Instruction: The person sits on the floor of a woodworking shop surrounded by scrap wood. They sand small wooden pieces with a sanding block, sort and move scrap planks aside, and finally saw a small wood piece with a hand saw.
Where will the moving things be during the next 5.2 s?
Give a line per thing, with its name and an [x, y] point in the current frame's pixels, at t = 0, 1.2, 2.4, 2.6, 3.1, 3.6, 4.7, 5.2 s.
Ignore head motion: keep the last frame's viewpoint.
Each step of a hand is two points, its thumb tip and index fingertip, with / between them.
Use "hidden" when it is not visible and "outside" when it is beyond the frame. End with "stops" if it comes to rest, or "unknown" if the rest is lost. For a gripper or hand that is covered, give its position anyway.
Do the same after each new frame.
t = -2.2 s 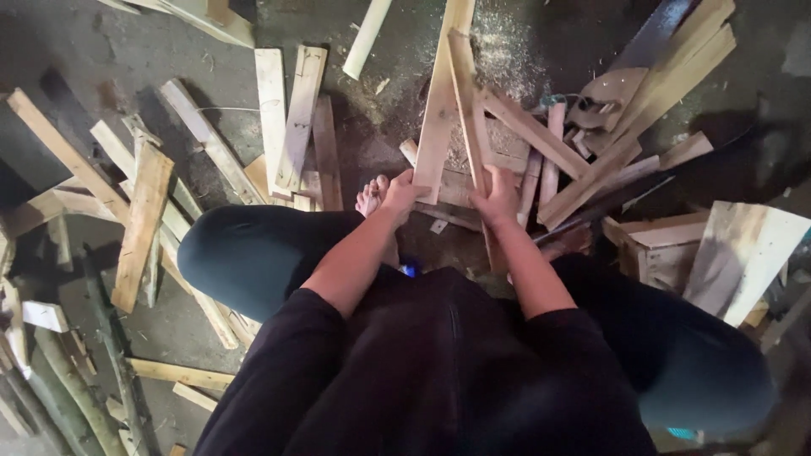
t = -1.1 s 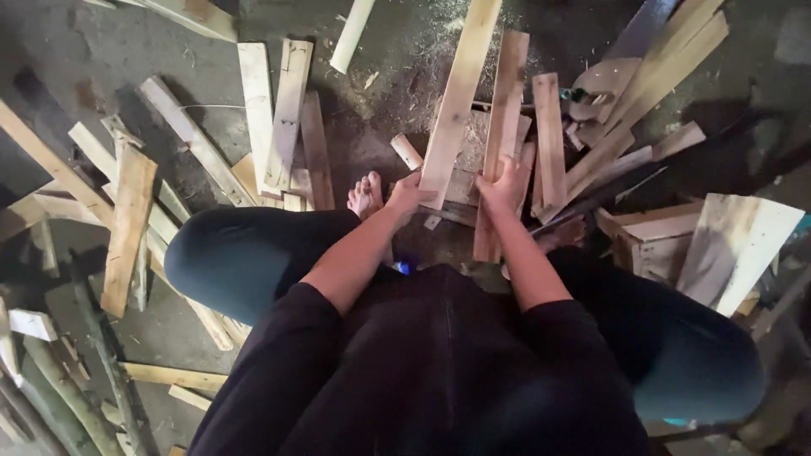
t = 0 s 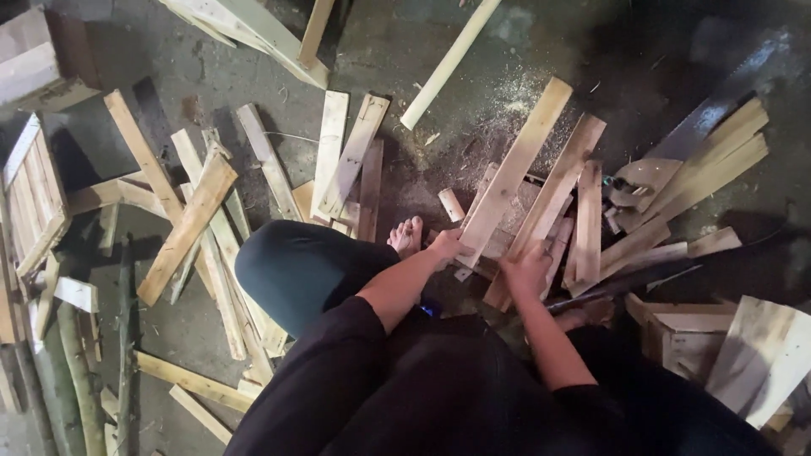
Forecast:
wide pale yellow plank: [513, 171] [504, 153] [215, 74] [226, 66] [258, 69] [238, 74] [430, 130] [452, 147]
long smooth pinkish plank: [547, 206] [545, 190] [549, 188] [549, 188] [549, 188] [562, 175] [582, 130] [579, 110]
long reddish-brown plank: [554, 210] [551, 193] [554, 192] [554, 192] [554, 192] [567, 179] [588, 135] [586, 113]
left hand: [475, 252]/[473, 239] [471, 243]/[468, 229] [268, 90]/[265, 83] [271, 82]/[271, 74] [303, 88]/[297, 82] [274, 88]/[268, 81] [474, 193]/[473, 190] [488, 211]/[482, 210]
right hand: [500, 260]/[538, 243] [507, 228]/[520, 223] [477, 206]/[480, 185] [482, 211]/[482, 191] [476, 221]/[475, 203] [517, 232]/[522, 222] [543, 199]/[565, 192] [559, 174]/[579, 160]

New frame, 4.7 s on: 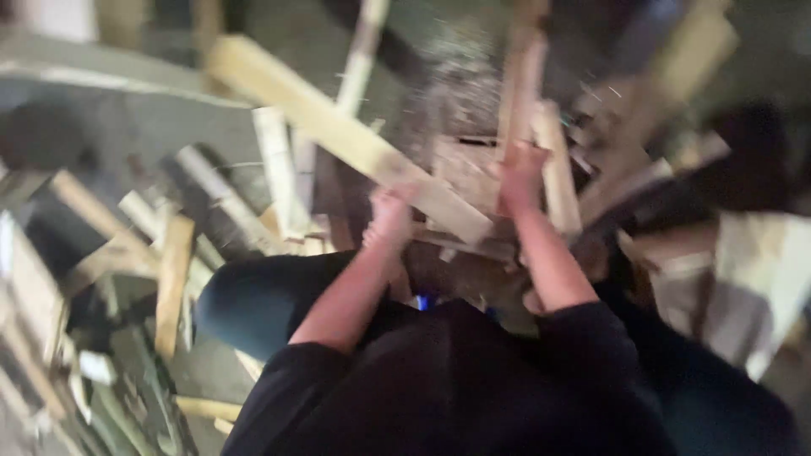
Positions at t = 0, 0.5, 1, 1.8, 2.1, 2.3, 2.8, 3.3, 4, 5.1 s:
wide pale yellow plank: [348, 137] [382, 144] [380, 135] [265, 159] [261, 159] [268, 147] [292, 133] [269, 140] [214, 197] [249, 177]
long smooth pinkish plank: [521, 82] [509, 63] [508, 74] stops
long reddish-brown plank: [528, 85] [516, 64] [515, 75] stops
short narrow pinkish slat: [558, 167] [558, 167] [544, 156] [535, 167] [535, 167] [535, 167] [535, 170] [548, 168] stops
bunch of light wooden planks: [672, 76] [672, 76] [672, 76] [672, 76] [672, 76] [672, 76] [672, 76] [638, 73] [633, 87] [658, 89]
hand saw with wooden handle: [600, 100] [600, 100] [600, 100] [600, 100] [600, 100] [596, 93] [575, 67] stops
left hand: [413, 187]/[412, 184] [436, 199]/[430, 200] [431, 193]/[428, 188] [325, 209]/[307, 184] [323, 204]/[303, 177] [329, 199]/[313, 175] [342, 181]/[332, 172] [327, 188]/[316, 170] [250, 205]/[220, 195] [260, 188]/[238, 171]
right hand: [499, 166]/[519, 152] [503, 139]/[519, 118] [552, 200]/[558, 199] [557, 210]/[601, 207] [577, 196]/[604, 193] [571, 162]/[587, 162] [542, 130]/[559, 108] [586, 148]/[601, 150] [636, 162]/[628, 165] [641, 152]/[648, 143]

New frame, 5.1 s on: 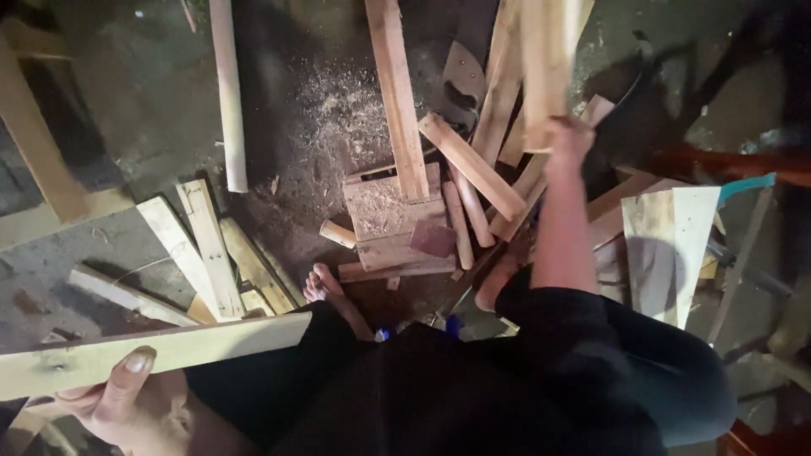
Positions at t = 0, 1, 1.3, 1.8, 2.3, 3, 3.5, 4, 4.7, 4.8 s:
wide pale yellow plank: [108, 358] [110, 352] [112, 352] [115, 352] [100, 348] [1, 406] outside outside outside outside
thin tan plank: hidden hidden hidden [538, 79] [551, 61] [561, 69] [419, 10] [71, 115] [33, 110] [35, 97]
bunch of light wooden planks: [545, 63] [544, 64] [543, 66] [493, 60] stops
left hand: [130, 362]/[88, 362] [136, 355]/[84, 342] [145, 355]/[108, 340] [144, 354]/[118, 338] [140, 351]/[80, 333] [141, 371]/[77, 371] [126, 407]/[69, 419] outside outside outside
right hand: [547, 124]/[551, 114] [539, 128]/[541, 115] [523, 132]/[531, 115] [471, 136]/[486, 130] [521, 130]/[527, 134] [520, 138]/[525, 139] [420, 136]/[437, 122] [134, 190]/[132, 179] [63, 181]/[75, 158] [67, 178]/[83, 146]

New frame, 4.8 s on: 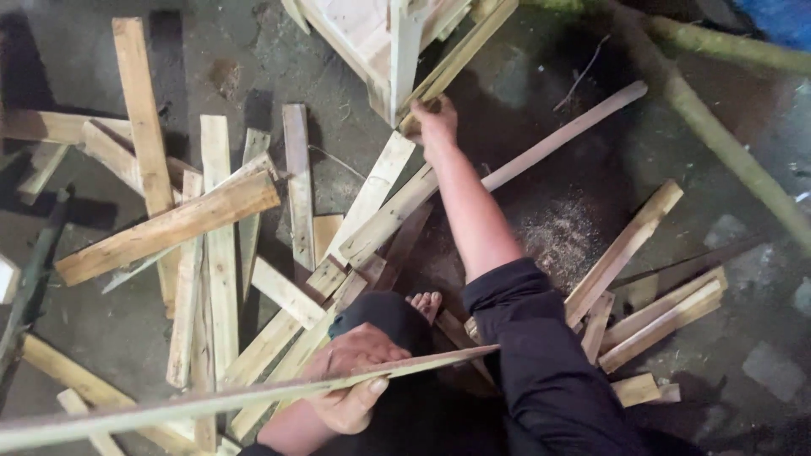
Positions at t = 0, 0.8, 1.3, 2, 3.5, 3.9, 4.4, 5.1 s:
wide pale yellow plank: [228, 399] [265, 369] [234, 361] [349, 392] [552, 265] [549, 279] [570, 273] [607, 300]
long smooth pinkish plank: [622, 253] [622, 253] [622, 253] [622, 253] [622, 253] [598, 276] hidden hidden
short narrow pinkish slat: [596, 329] [596, 329] [596, 329] [596, 329] [585, 313] [561, 326] stops
thin tan plank: [463, 57] [450, 54] [447, 60] [614, 228] [655, 330] stops
left hand: [381, 375]/[380, 364] [365, 353]/[368, 345] [376, 343]/[377, 336] [423, 395]/[422, 378] [538, 368]/[542, 346] [540, 359]/[541, 340] [552, 384]/[557, 368] [600, 407]/[599, 390]
right hand: [413, 103]/[430, 95] [401, 98]/[421, 87] [409, 113]/[425, 99] [572, 293]/[583, 275] [574, 343]/[578, 331] [601, 343]/[596, 328] [547, 343]/[560, 330] [557, 381]/[554, 373]

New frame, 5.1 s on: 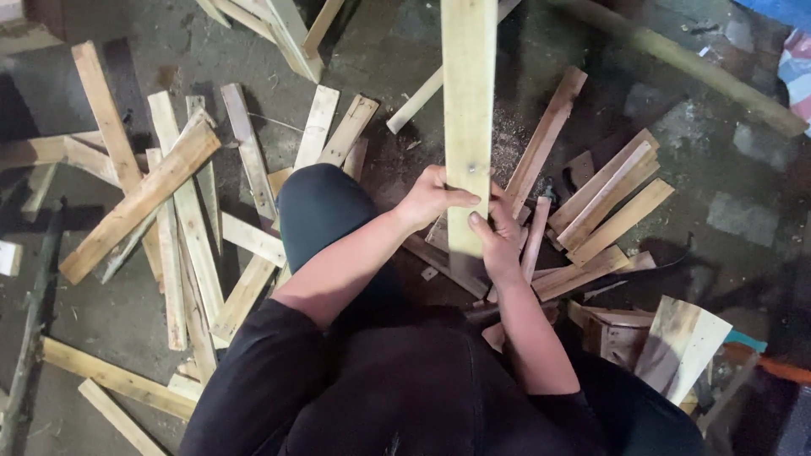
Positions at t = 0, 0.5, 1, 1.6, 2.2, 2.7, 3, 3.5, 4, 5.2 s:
wide pale yellow plank: [469, 114] [478, 55] [505, 91] [473, 63] outside outside outside outside [368, 11] [389, 160]
long smooth pinkish plank: hidden hidden hidden [537, 184] [533, 194] [535, 196] [534, 196] [535, 196] [536, 196] [539, 155]
pale plank with nail holes: [346, 134] [346, 134] [346, 134] [346, 134] [346, 134] [346, 134] [346, 134] [346, 134] [346, 134] [338, 153]
left hand: [489, 203]/[483, 188] [476, 197]/[474, 186] [482, 194]/[481, 185] [393, 116]/[394, 94] [334, 44]/[332, 34] [325, 29]/[324, 22] [325, 31]/[324, 27] [324, 34]/[324, 25] [340, 74]/[340, 68] [302, 209]/[287, 208]
right hand: [471, 215]/[471, 214] [475, 201]/[475, 203] [478, 202]/[475, 206] [519, 222]/[526, 225] [521, 236]/[521, 234] [520, 241]/[521, 238] [521, 240]/[520, 237] [520, 238]/[520, 236] [521, 236]/[525, 232] [517, 243]/[524, 241]

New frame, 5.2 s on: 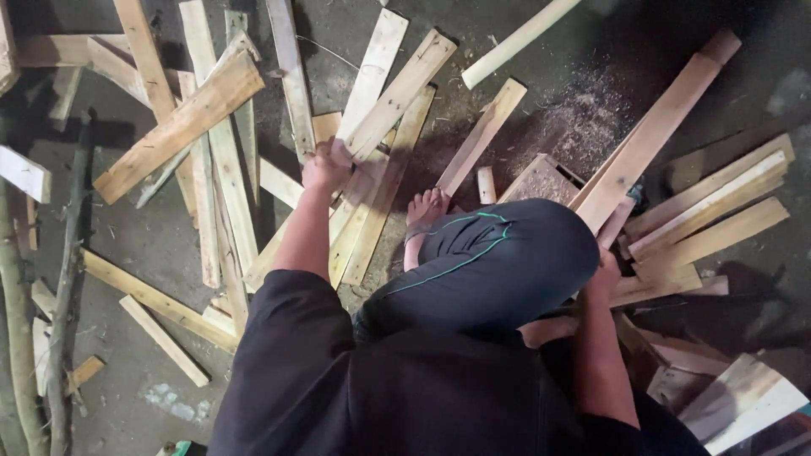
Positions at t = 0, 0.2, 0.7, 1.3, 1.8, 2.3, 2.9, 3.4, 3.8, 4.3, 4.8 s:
long smooth pinkish plank: [644, 146] [644, 144] [644, 145] [632, 163] [621, 176] [635, 183] [633, 181] [642, 181] [642, 179] [637, 181] [636, 172]
pale plank with nail holes: [399, 96] [397, 102] [403, 103] [368, 103] outside outside outside outside outside outside outside
left hand: [348, 158]/[331, 152] [341, 162]/[322, 153] [372, 147]/[356, 129] [340, 147]/[333, 150] [371, 40]/[367, 42] [378, 4]/outside outside outside outside outside outside
right hand: [588, 249]/[595, 245] [587, 250]/[589, 249] [597, 259]/[586, 259] [571, 260]/[578, 257] [569, 265]/[578, 260] [554, 260]/[553, 263] [551, 259]/[551, 263] [552, 258]/[554, 262] [552, 257]/[553, 260] [548, 256]/[550, 257] [545, 248]/[551, 250]

